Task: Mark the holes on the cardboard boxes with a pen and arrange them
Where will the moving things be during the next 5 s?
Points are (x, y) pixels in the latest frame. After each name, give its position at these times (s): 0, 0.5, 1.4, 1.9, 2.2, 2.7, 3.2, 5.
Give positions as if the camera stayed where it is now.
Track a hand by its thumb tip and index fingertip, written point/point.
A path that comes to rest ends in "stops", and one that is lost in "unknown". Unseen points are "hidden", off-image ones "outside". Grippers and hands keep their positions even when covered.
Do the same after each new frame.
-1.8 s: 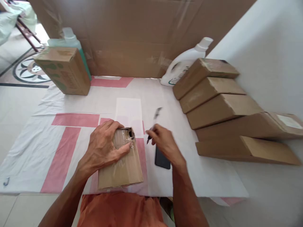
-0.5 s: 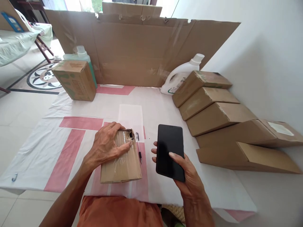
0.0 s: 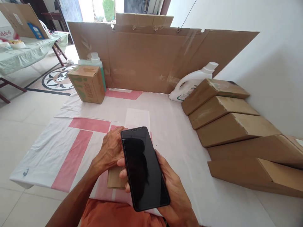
taped cardboard box: (115, 178) (115, 178) (128, 164) (128, 161) (127, 158) (117, 152) (111, 140) (83, 98)
black smartphone: (145, 168) (145, 166) (168, 165) stops
left hand: (130, 142)/(127, 146) (131, 143)/(126, 146) (132, 135)/(132, 128) (105, 140)/(109, 135) unknown
right hand: (150, 149)/(127, 155) (152, 146)/(129, 153) (174, 156)/(174, 168) (169, 164)/(172, 160) (132, 179)/(133, 161) (137, 149)/(134, 137) (130, 145)/(128, 138) (294, 194)/outside

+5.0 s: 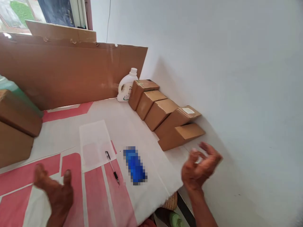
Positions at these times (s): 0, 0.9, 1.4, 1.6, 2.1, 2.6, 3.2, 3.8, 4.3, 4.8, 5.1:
flat cardboard box with printed text: (181, 136) (167, 141) (80, 175) (80, 174) (68, 177) (68, 185) (66, 202) (87, 224) outside outside outside
pen: (112, 167) (112, 167) (112, 167) (112, 167) (112, 167) (112, 167) (112, 167) (112, 167) (112, 167) (109, 167) (125, 165)
left hand: (72, 168)/(38, 163) (132, 144)/(134, 134) (51, 202)/(62, 183) (55, 200)/(64, 185) (53, 208)/(52, 189) (54, 224)/(43, 202) (54, 209)/(29, 194) (72, 209)/(60, 193) (71, 206)/(67, 189) (79, 217)/(63, 194) (81, 219)/(64, 195)
right hand: (191, 147)/(199, 141) (170, 153)/(168, 145) (103, 175)/(102, 163) (104, 174)/(101, 167) (97, 182)/(95, 174) (97, 174)/(97, 158) (86, 175)/(87, 163) (82, 190)/(88, 168) (85, 193)/(88, 182) (110, 176)/(116, 177) (103, 174)/(106, 173)

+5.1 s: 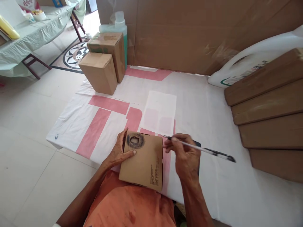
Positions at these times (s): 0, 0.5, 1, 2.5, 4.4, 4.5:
pen: (199, 148) (150, 144) (164, 145) (166, 132) stops
black smartphone: (197, 154) (197, 154) (197, 154) (191, 155) (187, 151) (189, 151)
right hand: (168, 138)/(168, 139) (134, 140)/(134, 139) (146, 143)/(147, 148) (180, 152)/(190, 153) (201, 144)/(190, 157) (203, 145)/(198, 161)

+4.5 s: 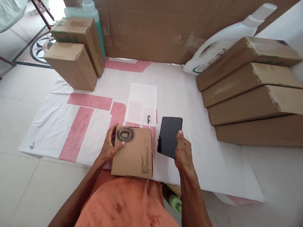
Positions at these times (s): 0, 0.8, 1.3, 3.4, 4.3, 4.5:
flat cardboard box with printed text: (133, 152) (134, 152) (131, 149) (65, 80) stops
cardboard box with white label: (259, 132) (259, 132) (259, 132) outside (283, 97) (156, 101)
left hand: (124, 141)/(117, 124) (107, 136)/(107, 126) (109, 150)/(111, 136) (165, 121)/(162, 104) (190, 130)/(182, 105) (133, 134)/(125, 115)
right hand: (179, 130)/(177, 144) (177, 141)/(176, 143) (150, 164)/(150, 147) outside (205, 133)/(206, 121) (153, 131)/(156, 117)

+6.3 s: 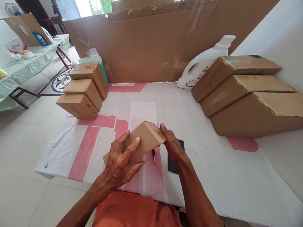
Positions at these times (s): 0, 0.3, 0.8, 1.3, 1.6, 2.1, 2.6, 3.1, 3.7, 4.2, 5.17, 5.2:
cardboard box with white label: (137, 144) (135, 151) (131, 156) (132, 164) (139, 171) (135, 171) (135, 170) (134, 170) (139, 174) (139, 173) (137, 170) (137, 170)
pen: (154, 154) (154, 154) (154, 154) (154, 154) (154, 154) (154, 154) (154, 145) (153, 140) (153, 137) (167, 134) (155, 139) (155, 139)
left hand: (140, 159)/(139, 137) (132, 147)/(126, 127) (120, 137)/(125, 135) (122, 142)/(122, 132) (126, 148)/(127, 135) (129, 133)/(129, 129) (128, 132)/(129, 130) (131, 131)/(130, 133) (137, 148)/(135, 130) (138, 148)/(135, 130) (137, 145)/(133, 129) (137, 145)/(133, 129)
right hand: (162, 124)/(158, 142) (158, 128)/(140, 128) (147, 136)/(141, 129) (137, 140)/(140, 130) (136, 136)/(140, 132) (132, 133)/(134, 133) (140, 132)/(144, 127) (154, 145)/(157, 149) (138, 134)/(140, 137) (150, 131)/(152, 136) (170, 152)/(180, 154) (171, 155)/(182, 156)

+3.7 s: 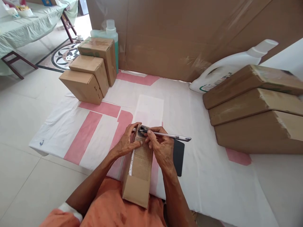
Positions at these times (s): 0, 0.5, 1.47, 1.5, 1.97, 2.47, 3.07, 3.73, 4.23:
cardboard box with white label: (139, 167) (140, 167) (139, 164) (139, 164) (138, 164) (138, 165) (138, 165) (137, 165) (134, 155)
pen: (166, 135) (180, 134) (159, 136) stops
black smartphone: (178, 158) (178, 158) (177, 155) (177, 155) (184, 156) (153, 140) (183, 151) (176, 154) (179, 153)
right hand: (148, 129)/(147, 132) (161, 128)/(161, 133) (171, 151)/(180, 154) (171, 153)/(181, 156) (180, 154)/(172, 148) (160, 127)/(142, 128) (186, 140)/(194, 157) (181, 153)/(186, 154) (142, 163)/(147, 137)

